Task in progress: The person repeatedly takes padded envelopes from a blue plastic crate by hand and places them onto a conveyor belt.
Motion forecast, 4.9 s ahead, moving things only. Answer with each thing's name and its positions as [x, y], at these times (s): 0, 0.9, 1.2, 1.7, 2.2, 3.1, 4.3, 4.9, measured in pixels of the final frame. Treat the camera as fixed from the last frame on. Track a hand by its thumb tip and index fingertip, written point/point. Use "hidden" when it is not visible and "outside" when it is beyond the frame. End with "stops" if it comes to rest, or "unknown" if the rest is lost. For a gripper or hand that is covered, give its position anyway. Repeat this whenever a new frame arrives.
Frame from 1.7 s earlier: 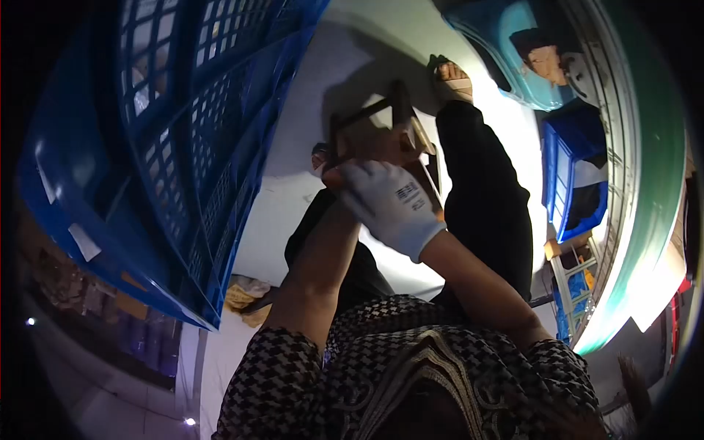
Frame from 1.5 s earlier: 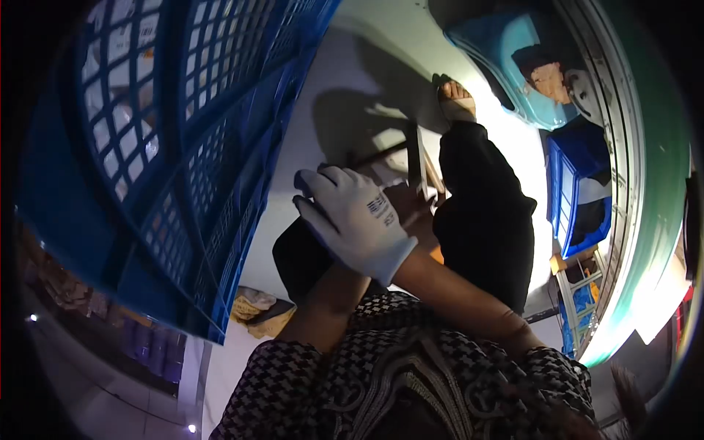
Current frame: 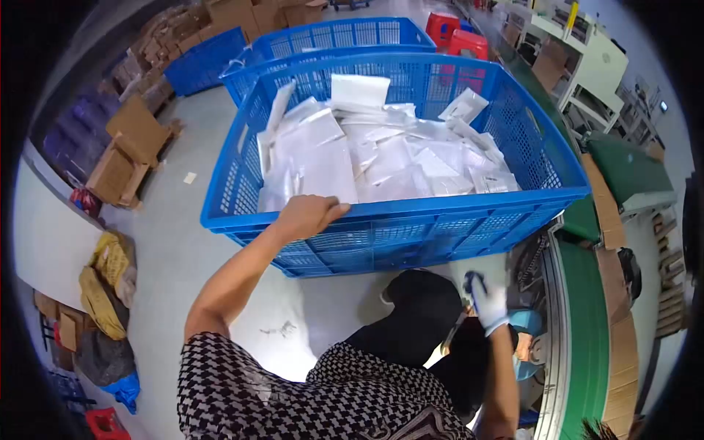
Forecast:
bunch of white padded envelopes: [412, 170] [404, 147] [399, 149] [459, 83] [666, 292] [607, 373] outside [603, 383]
left hand: [343, 209]/[333, 205] [391, 230]/[393, 216] [391, 229]/[392, 215] [386, 227]/[390, 215] [414, 237]/[428, 227] [512, 290]/[514, 291] [508, 288]/[507, 291] [505, 263]/[514, 258]
right hand: [475, 278]/[473, 274] [411, 148]/[415, 155] [398, 155]/[413, 154] [510, 83]/[519, 77] unknown

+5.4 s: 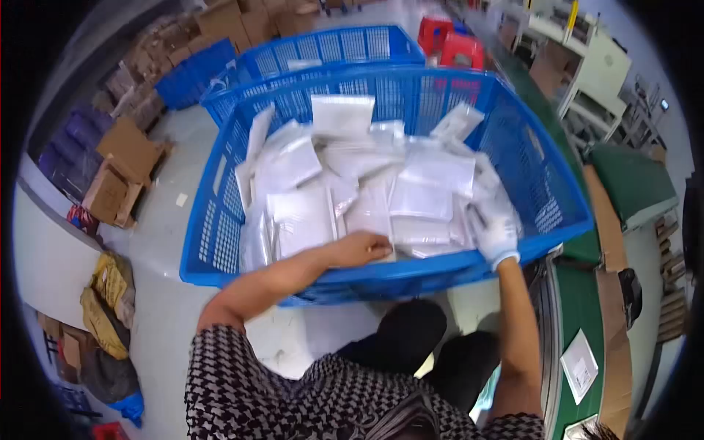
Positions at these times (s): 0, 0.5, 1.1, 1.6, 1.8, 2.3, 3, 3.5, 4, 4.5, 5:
white padded envelope: [421, 200] [421, 200] [421, 200] [422, 174] [464, 136] [511, 334] outside outside outside hidden hidden
pinkish labelled padded envelope: hidden hidden hidden hidden [430, 176] [455, 382] [467, 349] [507, 381] [493, 364] [588, 360] [588, 360]
left hand: [383, 254]/[386, 249] [424, 241]/[444, 205] [425, 210]/[447, 184] [426, 190]/[442, 182] [405, 145]/[420, 127] [415, 318]/[415, 294] [419, 337]/[421, 326] [434, 349]/[438, 339] [435, 355]/[442, 344] [331, 208]/[336, 195] [352, 236]/[362, 219]
right hand: [470, 216]/[474, 212] [474, 212]/[479, 210] [477, 209]/[482, 212] [479, 212]/[483, 213] [483, 208]/[485, 208] [493, 376]/[488, 360] [557, 416]/[555, 406] [502, 382]/[500, 375] [500, 376]/[498, 370] [562, 321]/[556, 313] [434, 223]/[443, 221]

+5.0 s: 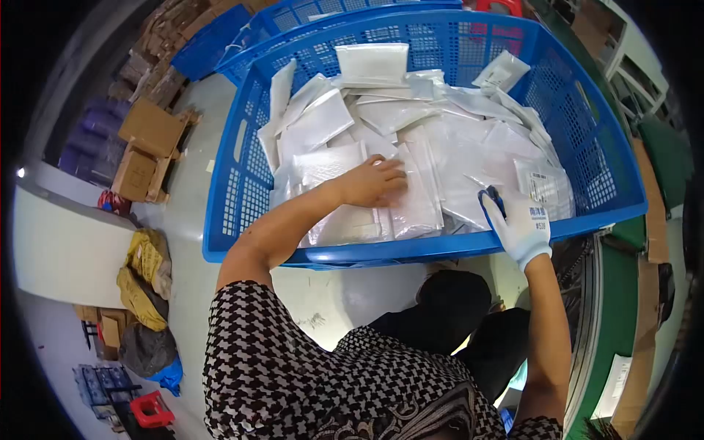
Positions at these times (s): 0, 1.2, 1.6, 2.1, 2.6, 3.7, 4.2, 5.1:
bunch of white padded envelopes: [418, 187] [381, 179] [617, 223] [562, 430] hidden outside [591, 431] [611, 409]
white bubble envelope: hidden hidden [332, 178] [399, 169] [541, 378] [524, 349] [528, 355] [530, 357]
glossy white bubble envelope: [336, 198] [336, 198] [339, 184] [389, 165] [466, 315] [467, 315] [476, 328] [486, 341]
left hand: [389, 204]/[401, 184] [352, 201]/[355, 203] [343, 204]/[350, 205] [366, 156]/[381, 137] [505, 346]/[515, 325] [499, 314]/[501, 304] [503, 318]/[504, 311] [501, 321]/[503, 314]
right hand: [486, 200]/[495, 196] [389, 170]/[396, 172] [637, 283]/[630, 258] [613, 422]/[619, 424] unknown

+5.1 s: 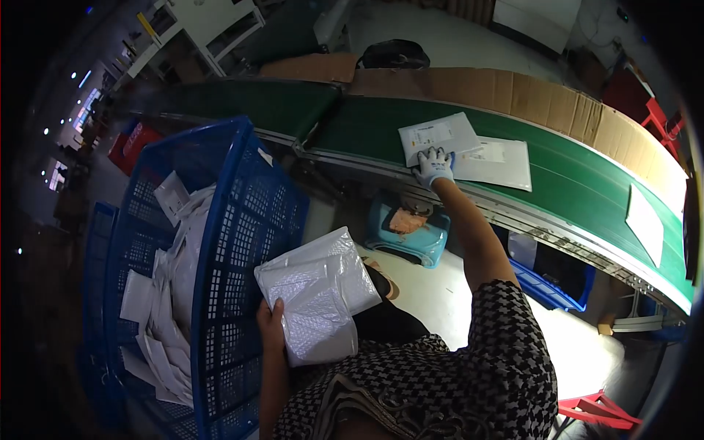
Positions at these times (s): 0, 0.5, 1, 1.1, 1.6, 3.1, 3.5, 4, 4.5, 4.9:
bunch of white padded envelopes: [439, 139] [394, 206] [394, 206] [394, 206] [394, 206] hidden hidden hidden hidden hidden
white bubble envelope: [339, 267] [327, 270] [379, 131] [383, 110] [414, 156] hidden hidden hidden hidden hidden
glossy white bubble envelope: [310, 311] [301, 308] [306, 308] [307, 306] [289, 297] [287, 254] hidden hidden hidden hidden
white labelled padded envelope: hidden hidden hidden hidden hidden hidden hidden [166, 398] [168, 404] [152, 425]
left hand: [278, 302]/[280, 296] [279, 302]/[280, 295] [295, 312]/[292, 305] [295, 312]/[293, 306] [284, 305]/[288, 302] [197, 389]/[172, 381] [191, 408]/[168, 390] [200, 385]/[202, 381] [204, 390]/[203, 385] [158, 414]/[156, 410]
right hand: [418, 166]/[426, 153] [342, 252]/[341, 253] [418, 138]/[420, 129] [418, 139]/[421, 124] [332, 276]/[333, 279] [180, 291]/[189, 279] stops

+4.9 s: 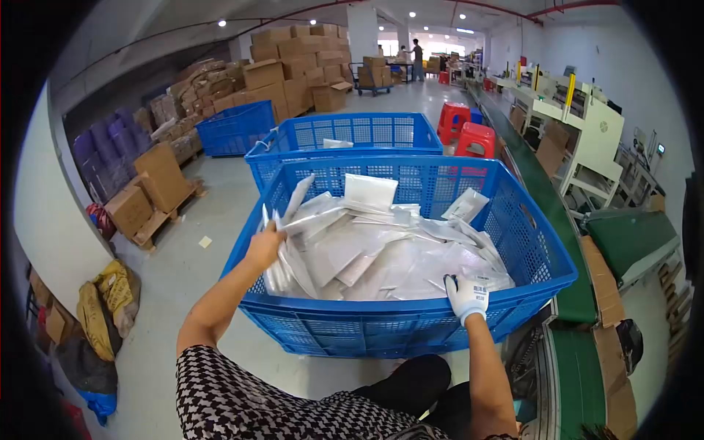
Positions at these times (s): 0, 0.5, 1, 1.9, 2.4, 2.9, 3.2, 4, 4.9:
white labelled padded envelope: [280, 251] [324, 268] [472, 362] hidden hidden hidden hidden hidden hidden
padded envelope with orange-marked label: hidden hidden hidden [289, 261] [382, 223] [481, 378] [480, 373] [484, 380] [484, 382]
bunch of labelled padded envelopes: hidden hidden hidden [284, 276] [358, 305] [530, 416] [583, 419] hidden hidden
left hand: [278, 242]/[282, 239] [337, 227]/[335, 218] [355, 265]/[351, 235] [281, 263]/[290, 245] [315, 256]/[310, 203] [432, 382]/[442, 369] [434, 380]/[442, 374] [438, 379]/[445, 375] [434, 387]/[439, 384]
right hand: [449, 280]/[457, 283] [449, 296]/[439, 290] [512, 393]/[509, 386] [507, 428]/[503, 426] [482, 363]/[480, 347] [498, 431]/[496, 423] outside unknown

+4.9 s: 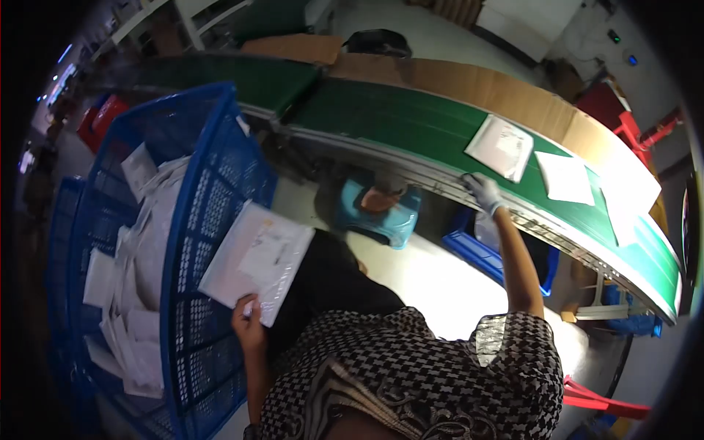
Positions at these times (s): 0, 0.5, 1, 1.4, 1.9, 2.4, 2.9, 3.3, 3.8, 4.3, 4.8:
padded envelope with orange-marked label: [256, 262] [353, 172] [427, 150] hidden hidden hidden hidden hidden hidden hidden hidden
white padded envelope with barcode label: hidden hidden hidden hidden [154, 345] [85, 370] [72, 379] [259, 269] [265, 254] [373, 130] [434, 128]
pinkish bubble envelope: hidden hidden hidden hidden hidden [123, 378] [194, 272] [320, 268] [323, 263] [321, 277] [385, 190]
stack of white padded envelopes: hidden hidden hidden hidden hidden [143, 384] [249, 362] [324, 323] [326, 322] [318, 326] [318, 284]
left hand: [259, 306]/[259, 297] [265, 307]/[263, 293] [177, 364]/[172, 354] [165, 370]/[144, 338] [166, 328]/[165, 323] [111, 375]/[111, 373] [147, 368]/[138, 366] [266, 315]/[273, 301] [274, 284]/[243, 258] [287, 283]/[259, 257] [294, 287]/[272, 258]
right hand: [469, 182]/[464, 183] [406, 172]/[401, 178] [317, 194]/[311, 198] [140, 270]/[140, 261] [145, 278]/[159, 263] [144, 276]/[158, 264] [245, 223]/[230, 228] [350, 244]/[341, 246] [350, 197]/[339, 201] [419, 154]/[415, 147] [453, 188]/[445, 188]

